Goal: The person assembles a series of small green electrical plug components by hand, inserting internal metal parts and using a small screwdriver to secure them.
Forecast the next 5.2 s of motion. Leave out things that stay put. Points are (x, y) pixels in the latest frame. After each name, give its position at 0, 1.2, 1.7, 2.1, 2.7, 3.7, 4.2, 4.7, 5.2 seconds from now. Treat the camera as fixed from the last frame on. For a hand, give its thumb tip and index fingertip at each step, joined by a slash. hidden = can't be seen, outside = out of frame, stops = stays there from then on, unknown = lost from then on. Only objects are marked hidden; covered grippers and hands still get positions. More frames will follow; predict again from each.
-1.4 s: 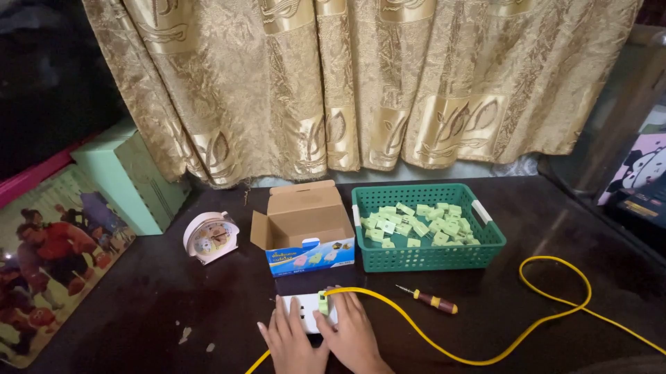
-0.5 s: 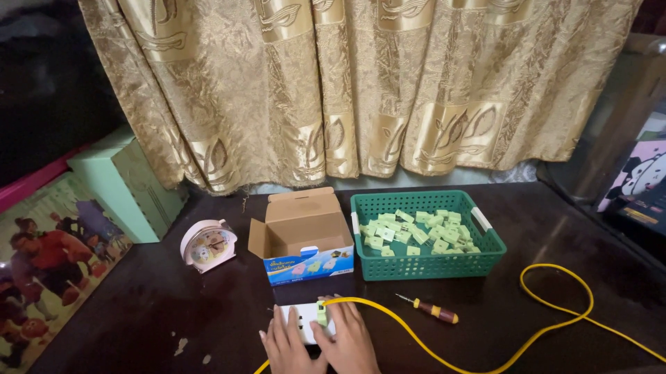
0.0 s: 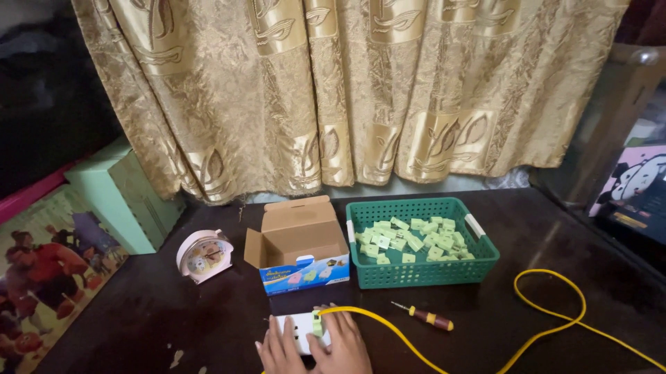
left hand: (302, 335)/(288, 318) (314, 340)/(286, 316) (318, 342)/(287, 317) (319, 343)/(285, 319) (318, 344)/(283, 318) (311, 340)/(284, 318) (326, 347)/(283, 318) stops

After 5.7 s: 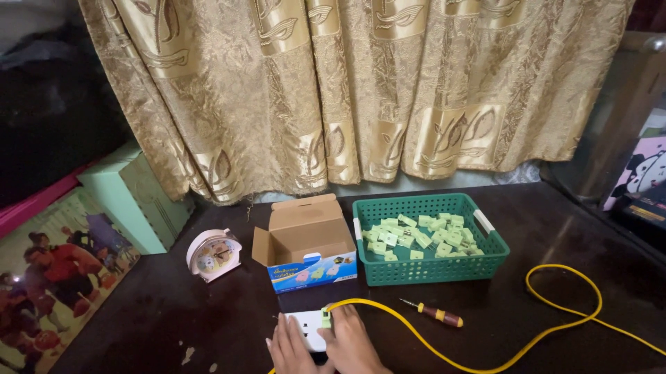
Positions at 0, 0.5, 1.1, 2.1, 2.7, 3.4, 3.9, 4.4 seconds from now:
green plug casing: (326, 318) (335, 302) (382, 332) (405, 334) (406, 335) (405, 339) stops
yellow plug cable: (547, 333) (555, 337) (571, 318) (608, 358) (604, 361) (604, 366) (603, 368) outside
maroon and yellow screwdriver: (433, 313) (433, 313) (433, 313) (470, 296) (416, 310) (411, 319) (410, 318) (405, 319)
left hand: (331, 342)/(289, 316) (340, 339)/(296, 314) (391, 343)/(376, 320) (412, 343)/(402, 322) (414, 346)/(404, 325) stops
right hand: (322, 330)/(326, 309) (328, 314)/(336, 308) (459, 264)/(441, 282) (470, 283)/(470, 290) (419, 293)/(420, 287) (407, 299)/(418, 300) (412, 298)/(414, 301) (405, 295)/(389, 291)

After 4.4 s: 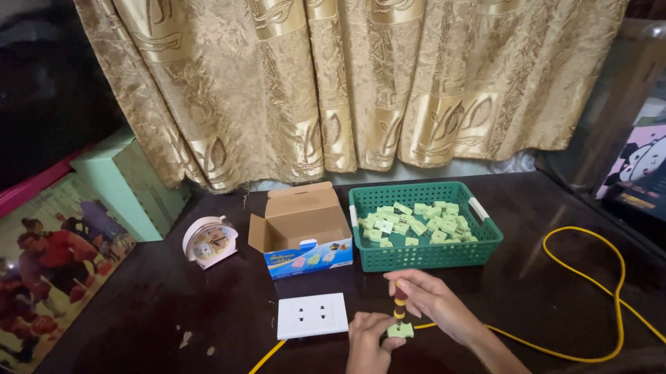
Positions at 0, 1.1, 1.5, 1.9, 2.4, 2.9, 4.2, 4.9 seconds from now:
right hand: (400, 284)/(384, 280) (395, 292)/(386, 286) (406, 282)/(400, 270) (405, 280)/(392, 265) (398, 286)/(387, 275) (405, 282)/(395, 268) (424, 275)/(405, 266) (409, 285)/(419, 289)

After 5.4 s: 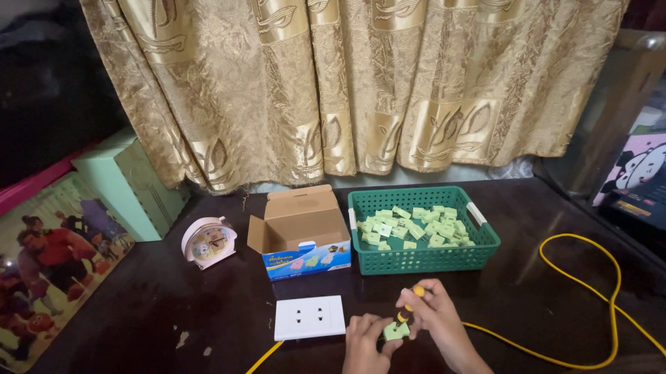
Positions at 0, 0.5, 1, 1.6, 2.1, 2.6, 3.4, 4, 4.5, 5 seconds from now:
green plug casing: (396, 330) (396, 330) (397, 331) (402, 348) (405, 349) (405, 351) (399, 342) stops
yellow plug cable: (594, 367) (593, 365) (595, 364) (617, 307) (616, 310) (621, 311) stops
maroon and yellow screwdriver: (407, 310) (406, 311) (418, 296) (411, 303) (413, 299) (454, 302) (447, 305) stops
left hand: (400, 342)/(393, 318) (400, 340)/(393, 317) (401, 345)/(385, 304) (415, 351)/(384, 314) (414, 334)/(387, 310) (422, 362)/(396, 333) (405, 344)/(391, 333) (414, 367)/(393, 317) (411, 361)/(388, 311) (383, 327)/(385, 325)
right hand: (406, 291)/(414, 292) (405, 290)/(402, 299) (428, 271)/(416, 285) (419, 285)/(408, 290) (422, 288)/(415, 285) (458, 318)/(459, 303) (425, 344)/(425, 334) (417, 344)/(418, 341) (422, 333)/(423, 334) (428, 327)/(427, 326)

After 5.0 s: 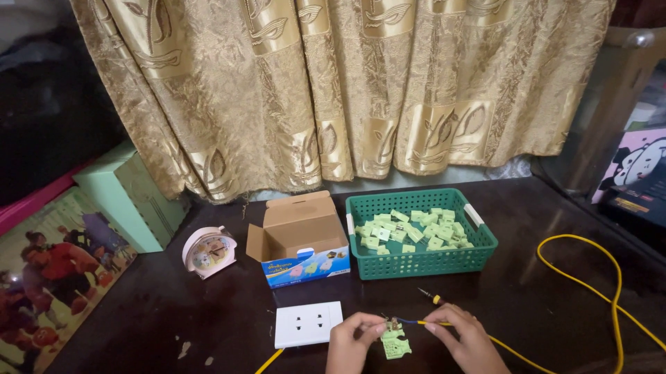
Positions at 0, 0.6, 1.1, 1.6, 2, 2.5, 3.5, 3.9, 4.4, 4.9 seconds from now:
yellow plug cable: (614, 309) (611, 310) (627, 310) stops
maroon and yellow screwdriver: (438, 301) (438, 301) (441, 302) (436, 297) (426, 321) (416, 325) (406, 318) (414, 329) (406, 330) (403, 323)
metal plug prong: (389, 325) (382, 321) (366, 331) (360, 308) (371, 306) (374, 305) (380, 309) (384, 316) (377, 317) (378, 319)
metal plug prong: (394, 323) (386, 325) (367, 334) (370, 337) (370, 337) (370, 337) (370, 337) hidden hidden hidden
left hand: (382, 327)/(384, 325) (374, 319)/(376, 322) (354, 330)/(356, 332) (356, 314)/(356, 317) (366, 310)/(367, 309) (370, 311)/(368, 301) (379, 320)/(379, 310) (381, 326)/(382, 319) (377, 327)/(376, 322) (378, 331)/(377, 325)
right hand: (427, 326)/(426, 325) (431, 311)/(433, 312) (438, 303)/(448, 298) (433, 302)/(434, 298) (406, 325)/(421, 311) (401, 331)/(411, 323) (406, 321)/(400, 300) (399, 339)/(401, 299) (395, 335)/(404, 330) (398, 330)/(398, 312)

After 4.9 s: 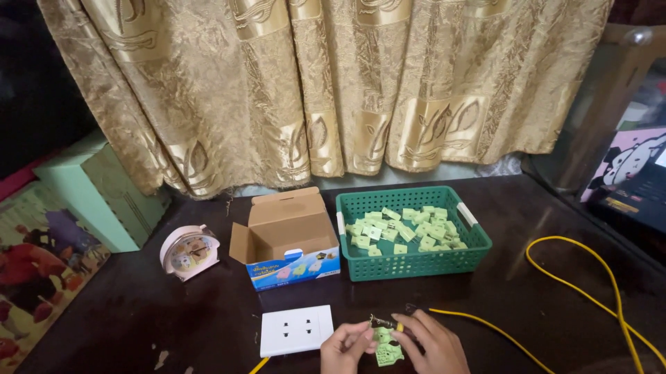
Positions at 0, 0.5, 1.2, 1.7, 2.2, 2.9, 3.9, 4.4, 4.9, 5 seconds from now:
right hand: (393, 332)/(393, 314) (394, 337)/(395, 311) (400, 326)/(399, 319) (393, 336)/(397, 312) (390, 335)/(401, 324) (393, 337)/(396, 308) (390, 340)/(392, 308) (395, 334)/(400, 321) (394, 342)/(398, 321) (395, 342)/(408, 336)

